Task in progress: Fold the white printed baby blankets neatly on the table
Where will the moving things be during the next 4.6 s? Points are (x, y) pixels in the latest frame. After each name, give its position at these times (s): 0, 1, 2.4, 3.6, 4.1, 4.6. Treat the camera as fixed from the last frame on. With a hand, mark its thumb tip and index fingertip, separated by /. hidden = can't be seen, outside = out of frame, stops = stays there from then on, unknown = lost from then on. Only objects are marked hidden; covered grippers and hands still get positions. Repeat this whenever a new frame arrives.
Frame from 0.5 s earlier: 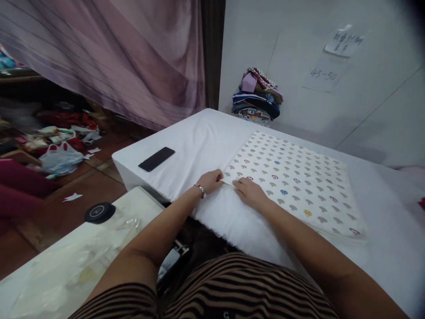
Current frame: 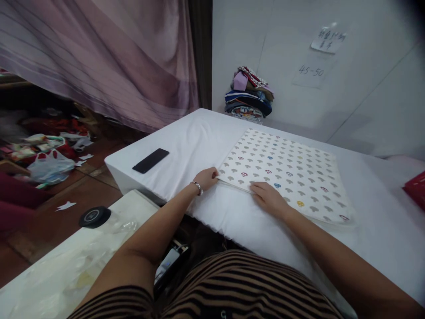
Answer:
left hand: (216, 179)/(217, 177) (226, 179)/(228, 182) (225, 178)/(225, 179) (237, 187)/(237, 189) (237, 187)/(238, 188) (222, 181)/(224, 184)
right hand: (255, 195)/(248, 190) (263, 194)/(257, 192) (258, 192)/(254, 189) (253, 195)/(249, 190) stops

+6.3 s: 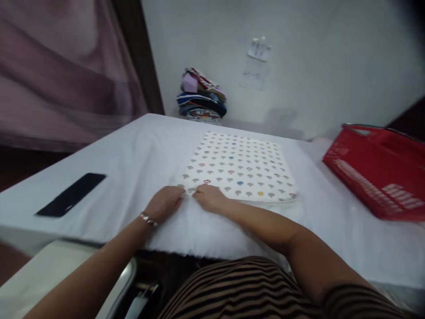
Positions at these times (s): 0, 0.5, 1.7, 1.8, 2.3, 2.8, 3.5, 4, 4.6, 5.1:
left hand: (180, 199)/(185, 195) (181, 196)/(185, 191) (187, 196)/(192, 192) (188, 197)/(193, 193) (209, 198)/(216, 195) (221, 195)/(228, 194) (223, 197)/(229, 197) (206, 195)/(220, 193) (191, 193)/(203, 192) (188, 194)/(196, 191)
right hand: (196, 198)/(196, 199) (265, 203)/(257, 197) (301, 196)/(306, 199) (300, 197)/(305, 200) (285, 205)/(278, 202) (274, 205)/(266, 202) (269, 204)/(262, 201) (278, 203)/(270, 199) (291, 206)/(279, 201) (292, 204)/(281, 199)

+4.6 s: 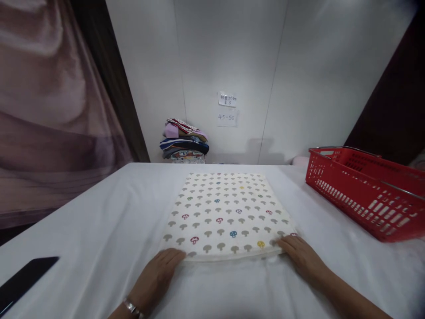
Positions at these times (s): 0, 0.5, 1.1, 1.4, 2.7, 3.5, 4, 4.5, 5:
left hand: (169, 264)/(185, 257) (166, 264)/(177, 256) (189, 262)/(196, 261) (183, 262)/(193, 256) unknown
right hand: (290, 249)/(275, 246) (290, 247)/(277, 242) (258, 257)/(254, 257) (291, 224)/(286, 220) (287, 218)/(283, 214) (286, 215)/(288, 217) (280, 202)/(281, 204) (282, 204)/(281, 201) (300, 265)/(284, 252)

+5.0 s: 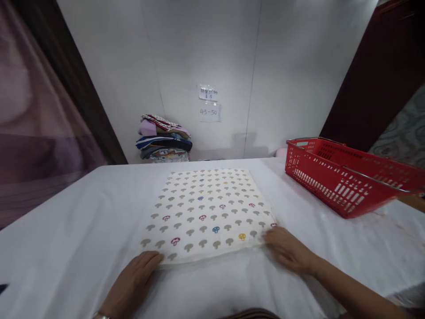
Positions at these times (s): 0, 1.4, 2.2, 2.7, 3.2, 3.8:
white mushroom-print baby blanket: (209, 204) (208, 213) (208, 216) (211, 206) (210, 203) (209, 201)
left hand: (150, 269)/(162, 258) (122, 284)/(134, 275) (141, 209)/(144, 209) unknown
right hand: (276, 251)/(263, 241) (287, 239)/(279, 243) (281, 201)/(271, 199) (252, 181)/(248, 181) (247, 180)/(244, 180) (258, 190)/(261, 185)

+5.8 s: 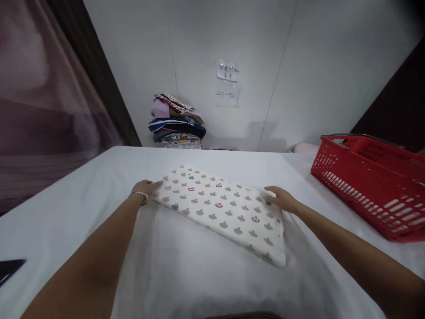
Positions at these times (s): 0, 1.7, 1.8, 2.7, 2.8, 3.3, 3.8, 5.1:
white mushroom-print baby blanket: (218, 206) (214, 214) (211, 217) (210, 217) (208, 219) (199, 214) (210, 139) (226, 201)
right hand: (265, 198)/(263, 190) (253, 265)/(249, 260) (244, 275)/(241, 269) (246, 238)/(238, 235) (241, 206)/(237, 210) (239, 174)/(238, 171) (278, 125)/(281, 119) (259, 220)/(254, 214)

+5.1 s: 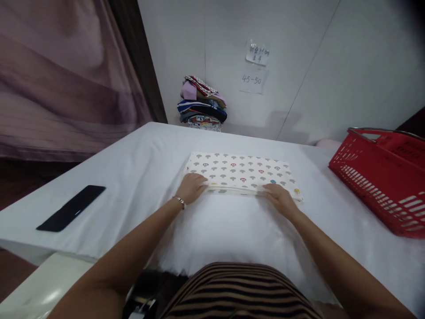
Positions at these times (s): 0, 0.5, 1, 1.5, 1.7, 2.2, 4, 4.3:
left hand: (206, 186)/(208, 182) (222, 186)/(222, 188) (219, 186)/(220, 188) (220, 190)/(222, 189) (215, 187)/(213, 189) (181, 179)/(179, 181) (195, 178)/(192, 179) (196, 179)/(193, 181)
right hand: (267, 192)/(263, 188) (246, 189)/(242, 189) (247, 188)/(243, 189) (246, 193)/(242, 190) (246, 194)/(242, 191) (228, 193)/(223, 191) unknown

